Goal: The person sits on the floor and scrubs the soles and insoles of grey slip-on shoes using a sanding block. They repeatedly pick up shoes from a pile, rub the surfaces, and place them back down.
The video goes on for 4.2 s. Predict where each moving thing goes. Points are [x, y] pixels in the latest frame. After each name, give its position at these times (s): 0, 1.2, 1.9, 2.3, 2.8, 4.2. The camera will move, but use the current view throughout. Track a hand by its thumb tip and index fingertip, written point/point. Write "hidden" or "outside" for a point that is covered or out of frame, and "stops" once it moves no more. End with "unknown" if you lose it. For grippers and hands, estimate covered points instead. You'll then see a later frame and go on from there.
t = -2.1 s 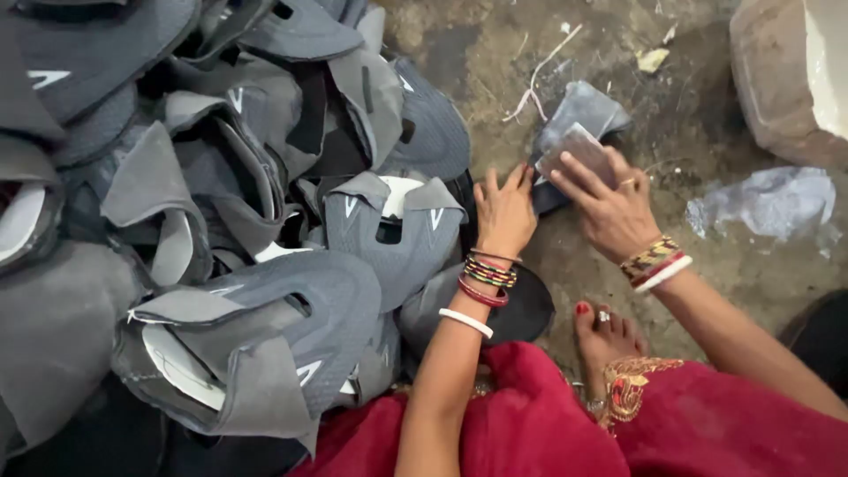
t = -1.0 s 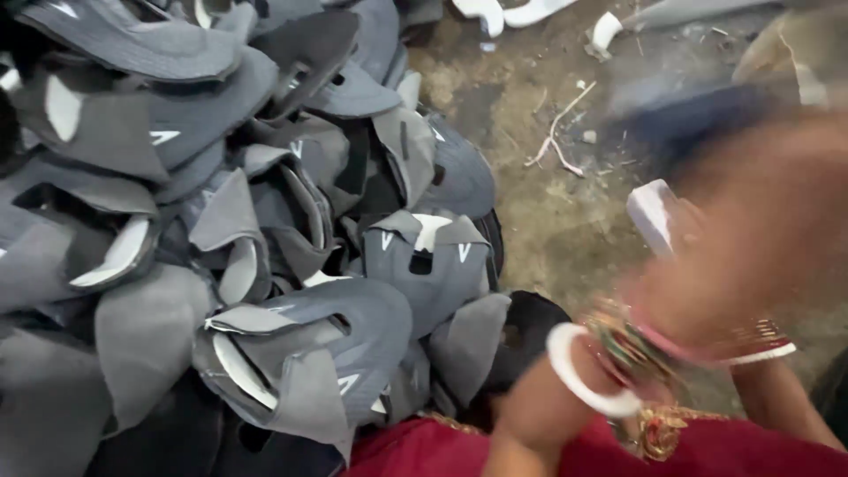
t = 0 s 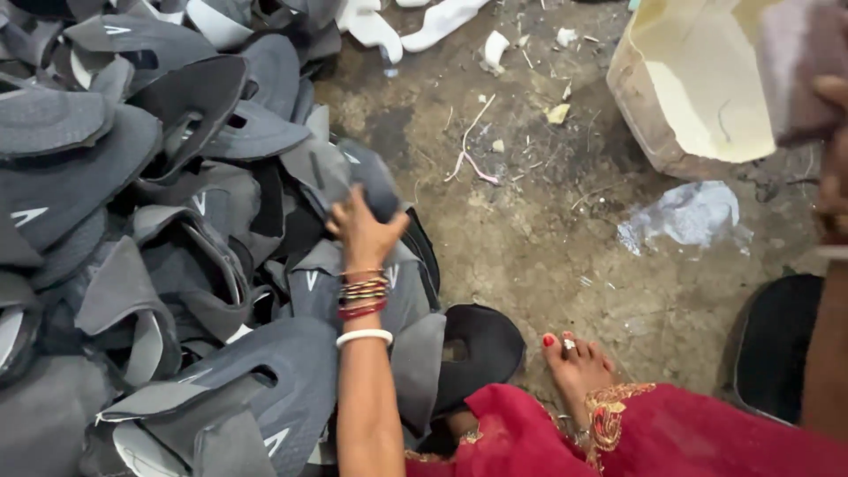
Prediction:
brown and white sanding block: [803, 69] [760, 80] [690, 203] [687, 222] [688, 203] [522, 187]
grey slip-on shoe upper: [363, 180] [459, 158] [523, 169] [504, 175] [518, 167] [518, 162]
left hand: [399, 214]/[360, 184] [429, 158]/[458, 181] [490, 166]/[496, 183] [460, 140]/[481, 144] [493, 136]/[504, 155] [481, 194]/[467, 174]
right hand: [809, 83]/[825, 15] [553, 353]/[566, 337] [659, 241]/[657, 206] [521, 260]/[505, 222] [658, 238]/[677, 201] [525, 205]/[512, 174]

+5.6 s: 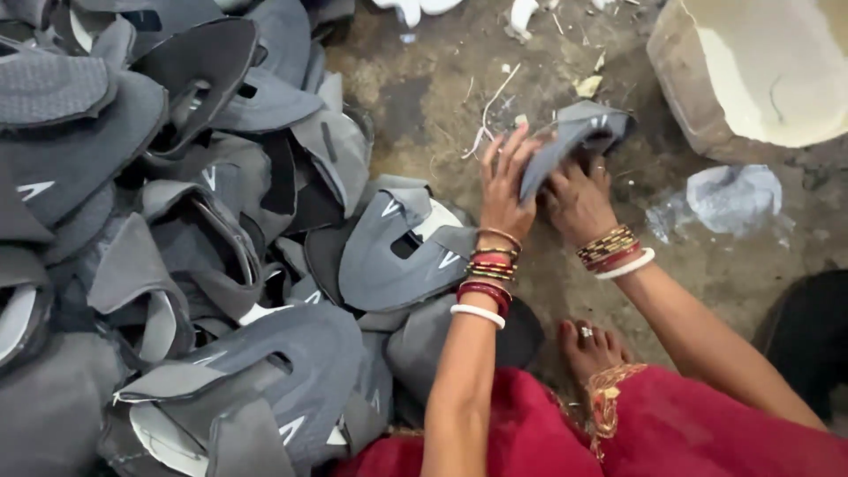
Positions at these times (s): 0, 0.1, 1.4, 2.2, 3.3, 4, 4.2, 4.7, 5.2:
brown and white sanding block: hidden hidden hidden [551, 172] [540, 174] [510, 157] [518, 177] [560, 154] [689, 126]
grey slip-on shoe upper: [574, 143] [570, 139] [562, 108] [557, 139] [497, 215] [497, 204] [508, 209] [523, 202] [532, 137]
left hand: [535, 172]/[535, 142] [539, 166]/[545, 131] [542, 103]/[534, 87] [535, 158]/[534, 127] [496, 248]/[501, 208] [522, 249]/[509, 208] [508, 242]/[497, 208] [500, 226]/[491, 217] [486, 160]/[487, 148]
right hand: [548, 198]/[540, 158] [538, 208]/[529, 174] [536, 222]/[523, 191] [542, 218]/[517, 184] [571, 153]/[536, 156] [529, 177]/[515, 145] [525, 213]/[502, 185] [577, 177]/[577, 135] [690, 163]/[718, 95]

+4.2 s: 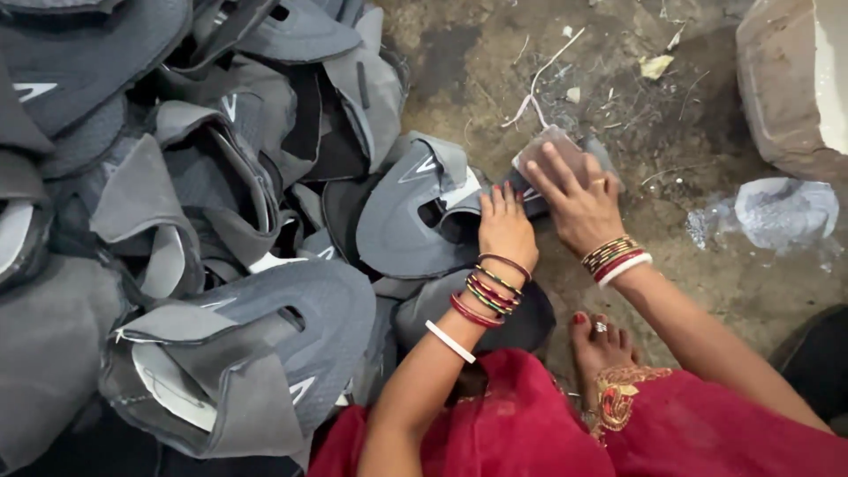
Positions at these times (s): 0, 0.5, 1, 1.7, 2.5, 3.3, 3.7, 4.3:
brown and white sanding block: [551, 159] [603, 139] [780, 120] [576, 63] [602, 59] [683, 151] [738, 224] [738, 224]
grey slip-on shoe upper: [530, 192] [549, 187] [578, 117] [530, 146] [543, 137] hidden hidden hidden
grey slip-on shoe upper: [419, 208] [419, 208] [419, 208] [419, 208] [419, 208] [445, 208] stops
left hand: [525, 227]/[518, 190] [521, 209]/[513, 199] [523, 135]/[526, 122] [510, 156]/[500, 150] [509, 152]/[503, 144] [436, 194]/[430, 186] [428, 217]/[426, 207] [439, 223]/[434, 220]
right hand: [553, 198]/[534, 165] [618, 167]/[629, 120] [779, 164]/[837, 88] [564, 114]/[561, 73] [623, 81]/[627, 42] [660, 182]/[670, 148] [686, 245]/[712, 210] [575, 336]/[584, 316]

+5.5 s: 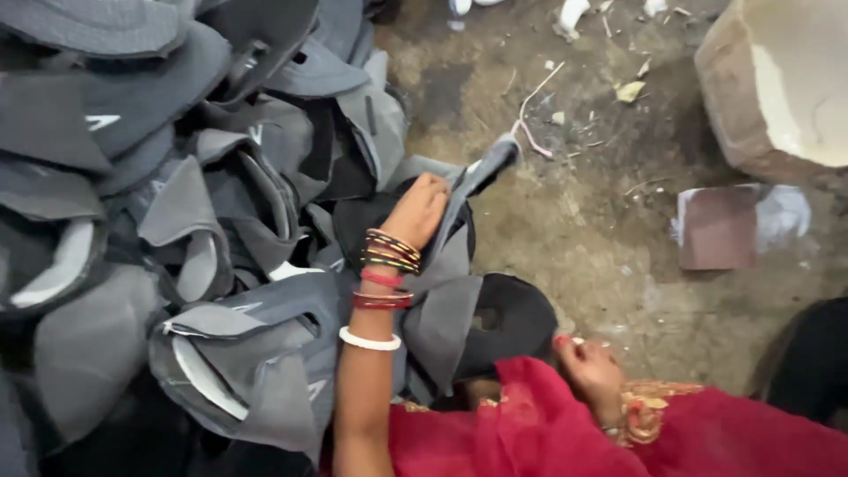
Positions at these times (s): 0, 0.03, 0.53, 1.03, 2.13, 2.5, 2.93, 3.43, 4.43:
grey slip-on shoe upper: [464, 199] [463, 196] [465, 168] [510, 171] [556, 178] [532, 153] [558, 160] [581, 158] [630, 144]
left hand: [443, 202]/[446, 201] [442, 201]/[447, 200] [431, 197]/[433, 168] [463, 167]/[483, 181] [530, 156]/[531, 134] [495, 131]/[521, 124] [543, 124]/[568, 119] [558, 138]/[547, 129] [586, 180]/[606, 133]
right hand: [566, 364]/[564, 346] [561, 365]/[560, 349] [656, 418]/[656, 394] [648, 260]/[660, 201] [593, 221]/[595, 156] [585, 208]/[588, 148] [658, 235]/[712, 193] [697, 253]/[729, 212] [590, 190]/[583, 169]

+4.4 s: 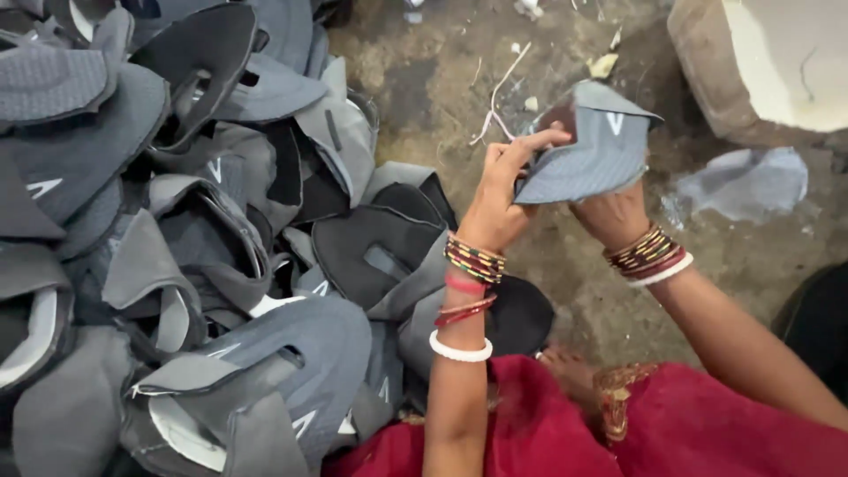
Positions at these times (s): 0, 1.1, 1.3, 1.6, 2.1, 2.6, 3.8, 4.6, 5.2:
brown and white sanding block: hidden [518, 178] [525, 184] [536, 206] [545, 170] hidden [547, 156] [544, 123] [533, 171]
grey slip-on shoe upper: [590, 146] [510, 163] [526, 158] [534, 157] [554, 147] [569, 159] [567, 107] [567, 77] [550, 105]
left hand: [548, 191]/[558, 144] [480, 192]/[470, 182] [488, 188]/[468, 177] [492, 185]/[471, 174] [510, 185]/[493, 164] [538, 194]/[528, 159] [535, 105]/[527, 91] [543, 84]/[517, 74] [520, 121]/[500, 106]
right hand: [561, 192]/[552, 172] [519, 220]/[497, 186] [531, 221]/[509, 184] [544, 238]/[521, 199] [546, 217]/[517, 178] [548, 206]/[528, 167] [547, 188]/[522, 156] [521, 160]/[507, 136] [536, 208]/[511, 174]

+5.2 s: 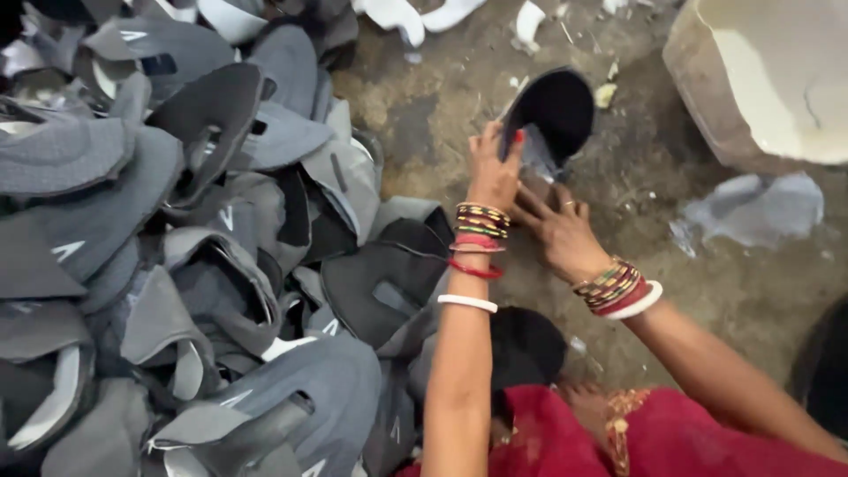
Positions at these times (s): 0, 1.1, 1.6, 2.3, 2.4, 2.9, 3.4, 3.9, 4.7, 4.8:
brown and white sanding block: [533, 189] [700, 178] [649, 52] [532, 145] [525, 140] [572, 182] [549, 157] [604, 158] [509, 139] [520, 122]
grey slip-on shoe upper: [547, 122] [498, 202] [509, 185] [515, 200] [503, 199] [511, 201] [501, 202] [524, 187] [501, 200] [502, 190]
left hand: [517, 140]/[497, 125] [464, 208]/[460, 194] [450, 243]/[443, 231] [526, 259]/[523, 209] [527, 255]/[524, 208] [509, 227]/[505, 205] [511, 223]/[502, 204] [507, 214]/[500, 204] [485, 217]/[486, 196] [483, 220]/[488, 193]
right hand: [539, 225]/[512, 191] [743, 213]/[725, 138] [706, 49]/[639, 21] [551, 161]/[534, 119] [527, 189]/[511, 150] [575, 218]/[559, 182] [557, 207]/[532, 178] [597, 201]/[586, 162] [517, 172]/[489, 143] [524, 186]/[499, 154]

